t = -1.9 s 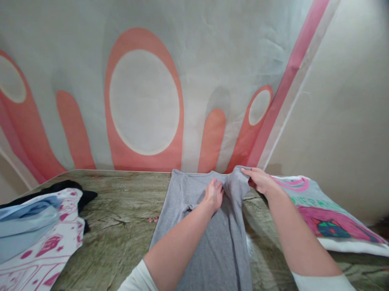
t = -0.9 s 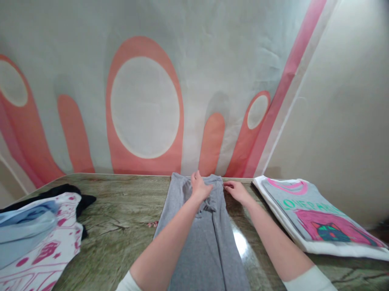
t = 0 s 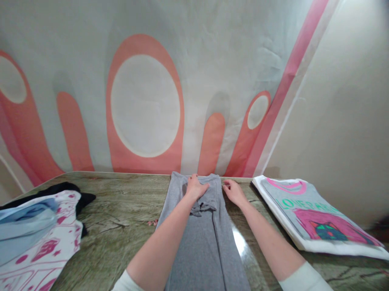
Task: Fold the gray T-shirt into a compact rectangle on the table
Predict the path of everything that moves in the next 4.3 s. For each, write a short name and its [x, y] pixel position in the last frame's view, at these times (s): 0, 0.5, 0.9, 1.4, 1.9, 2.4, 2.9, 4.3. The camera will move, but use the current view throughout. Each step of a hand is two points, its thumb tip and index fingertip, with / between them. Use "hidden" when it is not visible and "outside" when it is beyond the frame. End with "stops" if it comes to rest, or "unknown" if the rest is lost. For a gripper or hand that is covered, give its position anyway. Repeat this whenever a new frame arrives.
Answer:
gray T-shirt: [203, 233] [202, 230] [202, 232] [204, 235] [203, 237] [202, 241] [202, 243] [200, 252]
left hand: [206, 186]/[198, 176] [205, 190]/[203, 175] [204, 188]/[204, 175] [200, 189]/[204, 180] [209, 191]/[215, 188] [221, 200]/[222, 191] stops
right hand: [225, 187]/[223, 183] [220, 178]/[216, 171] [220, 175]/[217, 172] [221, 191]/[223, 186] [226, 198]/[226, 194] [231, 209]/[229, 203] [235, 216]/[231, 210] [247, 266]/[237, 258]

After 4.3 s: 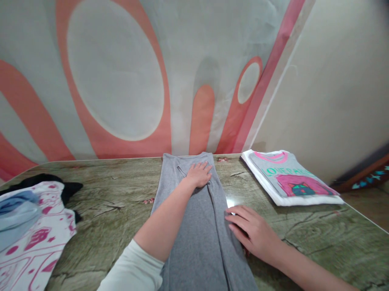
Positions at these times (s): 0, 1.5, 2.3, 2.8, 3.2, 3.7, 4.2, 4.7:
gray T-shirt: [194, 220] [195, 242] [198, 248] [200, 250] [200, 239] [198, 240] [201, 240] [202, 240]
left hand: [211, 174]/[212, 167] [216, 203]/[208, 192] [225, 200]/[221, 199] [225, 207]/[221, 197] [236, 239]/[225, 211] [255, 266]/[255, 256] outside outside
right hand: [235, 224]/[226, 219] outside/[228, 283] outside outside [248, 208]/[236, 204] [218, 199]/[211, 192] stops

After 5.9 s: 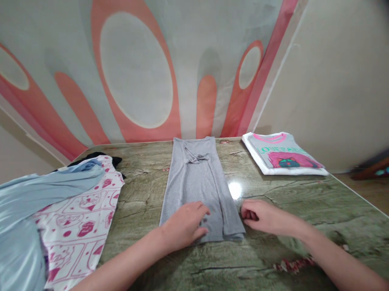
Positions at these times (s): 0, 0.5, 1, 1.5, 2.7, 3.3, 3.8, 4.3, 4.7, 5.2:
left hand: [209, 235]/[212, 221] [221, 226]/[226, 222] [213, 181]/[211, 178] [212, 176]/[211, 176] [204, 183]/[203, 183] [195, 180]/[194, 176] [193, 172]/[192, 163] [202, 224]/[197, 221] [203, 223]/[197, 225] [203, 224]/[197, 227]
right hand: [248, 218]/[246, 219] [247, 233]/[249, 238] [250, 233]/[253, 238] [251, 234]/[254, 239] [247, 232]/[254, 236] [243, 216]/[242, 215] [202, 172]/[202, 162] [196, 169]/[196, 167] [193, 168]/[195, 169] [194, 163]/[195, 164]

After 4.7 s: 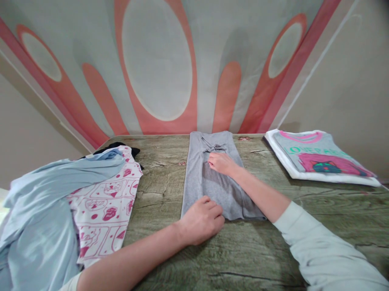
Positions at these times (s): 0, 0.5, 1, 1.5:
left hand: [223, 223]/[216, 224] [222, 224]/[216, 226] [221, 227]/[220, 215] [214, 224]/[213, 223]
right hand: [211, 163]/[212, 165] [212, 158]/[213, 159] [216, 158]/[216, 158] [219, 157]/[221, 159]

